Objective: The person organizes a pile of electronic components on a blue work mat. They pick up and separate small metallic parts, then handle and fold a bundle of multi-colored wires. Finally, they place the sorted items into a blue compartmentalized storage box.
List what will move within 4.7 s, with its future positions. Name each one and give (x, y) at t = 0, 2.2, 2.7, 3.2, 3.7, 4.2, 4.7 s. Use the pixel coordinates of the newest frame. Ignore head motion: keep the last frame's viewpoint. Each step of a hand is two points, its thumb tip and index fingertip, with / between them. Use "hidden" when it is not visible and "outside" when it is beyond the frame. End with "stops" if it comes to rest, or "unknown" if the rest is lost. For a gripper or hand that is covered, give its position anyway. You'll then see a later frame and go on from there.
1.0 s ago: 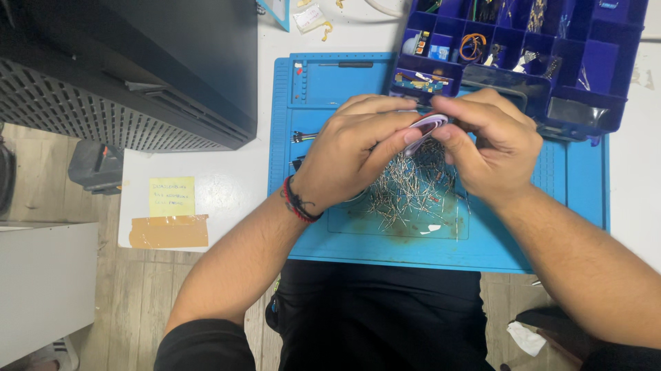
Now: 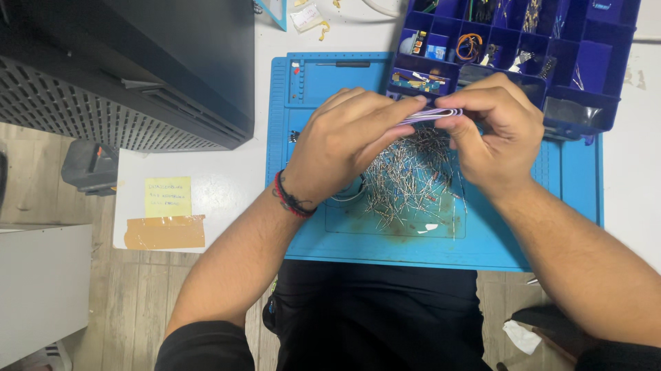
white wire: (350, 196) (350, 196) (350, 196) (350, 196) (350, 196) (345, 184) (364, 124)
left hand: (411, 131)/(419, 104) (371, 87)/(365, 70) (369, 80)/(362, 70) (334, 70)/(317, 102) (376, 147)/(373, 119) (360, 144)/(362, 142) (388, 96)/(380, 91)

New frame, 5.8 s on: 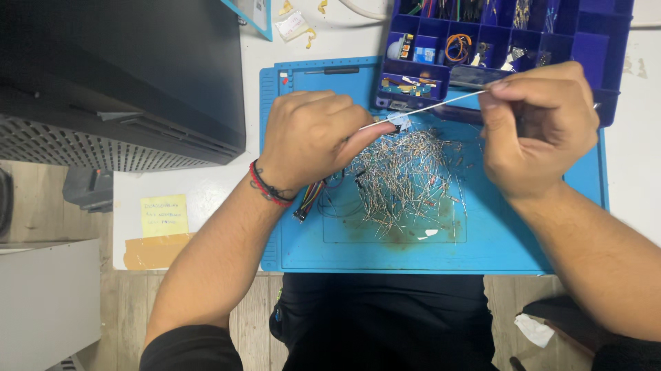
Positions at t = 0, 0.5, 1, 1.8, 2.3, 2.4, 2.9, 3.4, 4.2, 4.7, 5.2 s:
white wire: (423, 108) (449, 99) (369, 100) (433, 147) (449, 154) (447, 162) (419, 155) (417, 138) (425, 165) (424, 154) (423, 155)
left hand: (391, 126)/(350, 131) (384, 155)/(403, 156) (347, 133)/(363, 119) (393, 129)/(412, 132) (410, 169)/(425, 163) (408, 168)/(422, 163) (411, 187)/(431, 171) (400, 146)/(420, 129) (415, 173)/(431, 165) (412, 158)/(423, 151) (412, 154)/(425, 151)
right hand: (492, 81)/(500, 90) (527, 61)/(537, 55) (435, 106)/(444, 104) (487, 160)/(486, 157) (527, 134)/(521, 137) (522, 145)/(516, 151) (445, 117)/(442, 123) (418, 159)/(424, 158) (424, 162)/(422, 158) (426, 154)/(428, 150) (427, 134)/(419, 136)

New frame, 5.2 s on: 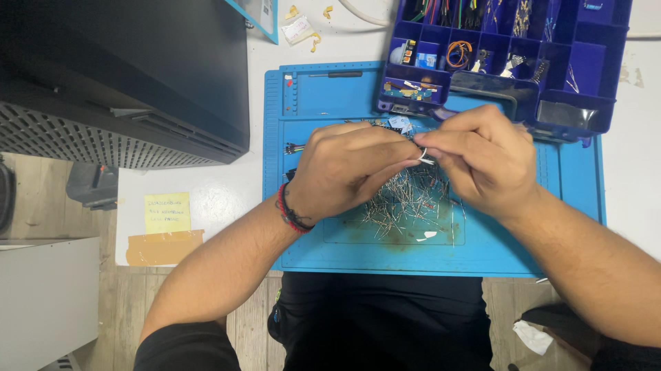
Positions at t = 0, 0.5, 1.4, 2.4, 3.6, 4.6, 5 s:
white wire: (424, 157) (422, 153) (417, 140) (412, 135) (418, 143) (477, 58) (456, 50)
left hand: (414, 156)/(427, 153) (409, 152)/(420, 148) (406, 141)/(405, 139) (405, 141)/(403, 132) (411, 149)/(408, 146) (401, 136)/(394, 142) (406, 140)/(366, 163)
right hand: (428, 137)/(421, 139) (416, 160)/(431, 145) (428, 147)/(443, 138) (450, 126)/(421, 130) (416, 149)/(423, 129) (494, 45)/(494, 47) (467, 37)/(469, 35)

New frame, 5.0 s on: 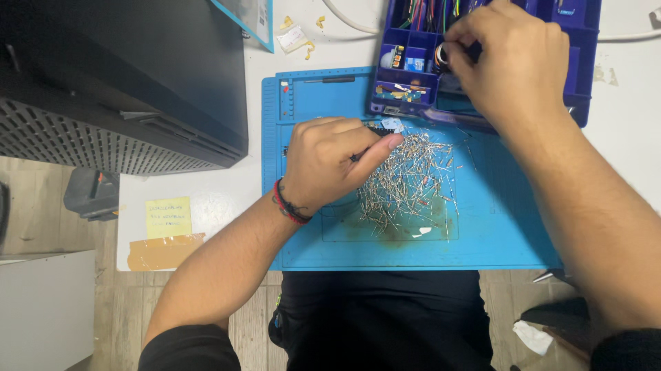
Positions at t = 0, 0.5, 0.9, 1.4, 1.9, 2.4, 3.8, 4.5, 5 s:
left hand: (398, 137)/(361, 161) (397, 140)/(350, 164) (393, 138)/(347, 161) (380, 125)/(337, 149) (347, 139)/(311, 142) (333, 144)/(315, 142) (357, 127)/(350, 124) (347, 117)/(339, 118) (347, 117)/(341, 118)
right hand: (452, 42)/(453, 40) (450, 68)/(443, 59) (443, 89)/(442, 62) (441, 96)/(444, 60) (438, 104)/(442, 66) (438, 97)/(445, 65) (399, 135)/(409, 133) (400, 129)/(412, 136) (402, 130)/(412, 137)

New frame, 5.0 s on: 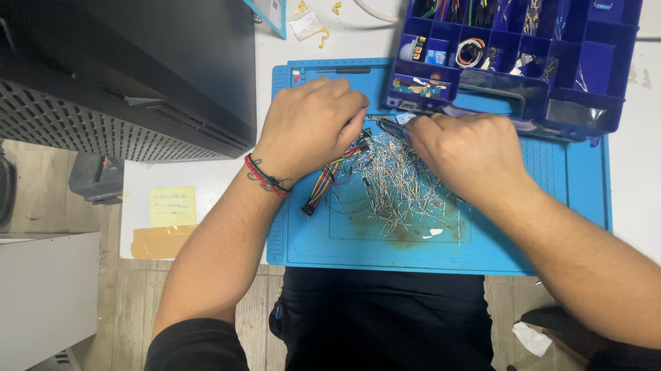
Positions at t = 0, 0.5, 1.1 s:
black rectangular multi-pin chip: (393, 128) (405, 110) (419, 87)
left hand: (363, 112)/(356, 112) (368, 123)/(373, 104) (366, 121)/(359, 114)
right hand: (420, 128)/(429, 135) (424, 116)/(426, 119) (467, 69)/(459, 57)

